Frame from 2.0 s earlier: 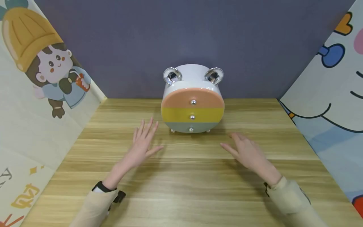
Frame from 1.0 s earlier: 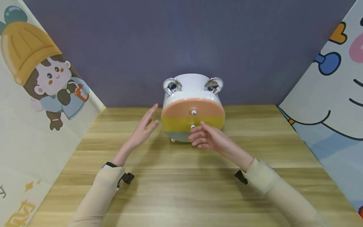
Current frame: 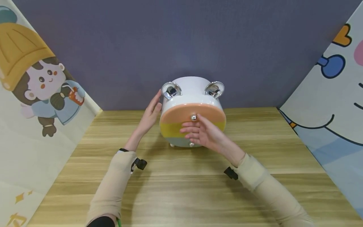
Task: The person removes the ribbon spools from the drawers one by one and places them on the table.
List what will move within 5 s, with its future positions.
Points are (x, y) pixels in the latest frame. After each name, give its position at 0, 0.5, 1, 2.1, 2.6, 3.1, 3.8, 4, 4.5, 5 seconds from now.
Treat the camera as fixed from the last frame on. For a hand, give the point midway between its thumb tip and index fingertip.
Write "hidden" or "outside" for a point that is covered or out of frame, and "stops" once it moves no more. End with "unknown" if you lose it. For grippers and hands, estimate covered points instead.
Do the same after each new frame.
peach drawer with silver knob: (193, 113) (193, 113) (193, 114) (194, 122) (194, 126) (194, 129) (195, 135) (196, 136) (196, 138) (197, 140)
right hand: (191, 119) (190, 118) (192, 117) (194, 128) (195, 133) (195, 138) (196, 147) (197, 149) (198, 151) (197, 155)

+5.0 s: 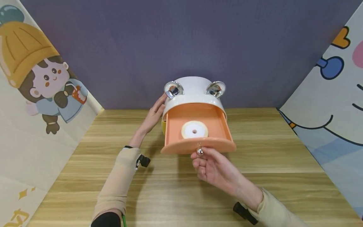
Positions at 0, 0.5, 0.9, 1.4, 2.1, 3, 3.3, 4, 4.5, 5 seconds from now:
cream ribbon spool: (195, 131) (195, 131) (195, 131) (195, 131) (195, 131) (193, 129) (192, 127) (196, 119) (212, 119) (233, 123)
right hand: (199, 152) (197, 160) (217, 159) (202, 123) (195, 128) (196, 130) (196, 129) (201, 120) (218, 120) (239, 123)

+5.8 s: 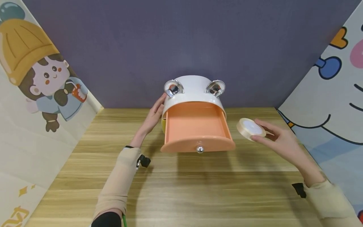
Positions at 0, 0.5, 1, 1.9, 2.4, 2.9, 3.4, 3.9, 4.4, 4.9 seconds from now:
cream ribbon spool: (251, 129) (246, 140) (242, 147) (237, 151) (236, 153) stops
right hand: (257, 129) (251, 140) (246, 147) (241, 151) (238, 154) (237, 155) (236, 157) (240, 153) (225, 167) (207, 164)

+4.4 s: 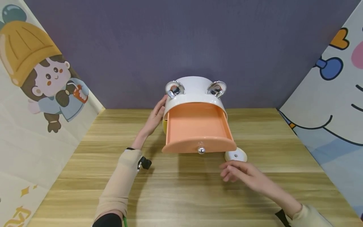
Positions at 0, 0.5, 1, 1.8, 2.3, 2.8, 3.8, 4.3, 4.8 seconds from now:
peach drawer with silver knob: (199, 137) (199, 137) (199, 137) (198, 135) (197, 131) (197, 124) (195, 117) (195, 114) (195, 113)
right hand: (227, 168) (208, 165) (196, 155) (193, 149) (193, 143) (193, 133) (190, 123) (190, 120) (191, 117)

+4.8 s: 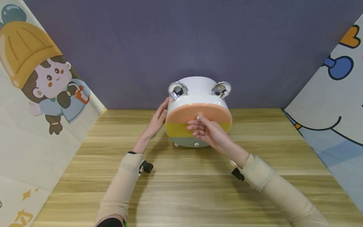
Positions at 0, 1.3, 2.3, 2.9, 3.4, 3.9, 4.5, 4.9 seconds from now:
yellow drawer with silver knob: (184, 130) (184, 130) (198, 130) (198, 132) (198, 134) (199, 136) (200, 142) (200, 145)
right hand: (195, 119) (195, 121) (196, 134) (197, 135) (198, 138) (199, 142) (200, 150) (200, 156)

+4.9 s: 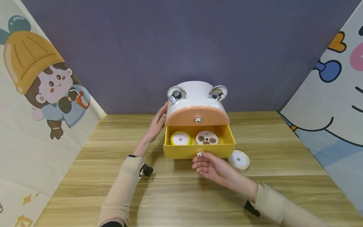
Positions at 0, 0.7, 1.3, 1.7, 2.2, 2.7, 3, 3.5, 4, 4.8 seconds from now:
yellow drawer with silver knob: (199, 145) (200, 149) (201, 152) (200, 154) (201, 155) stops
yellow ribbon spool: (181, 139) (181, 139) (181, 139) (181, 139) (181, 139) (181, 139) (181, 139) (181, 139) (179, 156) (180, 155)
right hand: (199, 157) (200, 163) (201, 169) (200, 172) (201, 175) (198, 192) (199, 175) (184, 147) (182, 153) (181, 151)

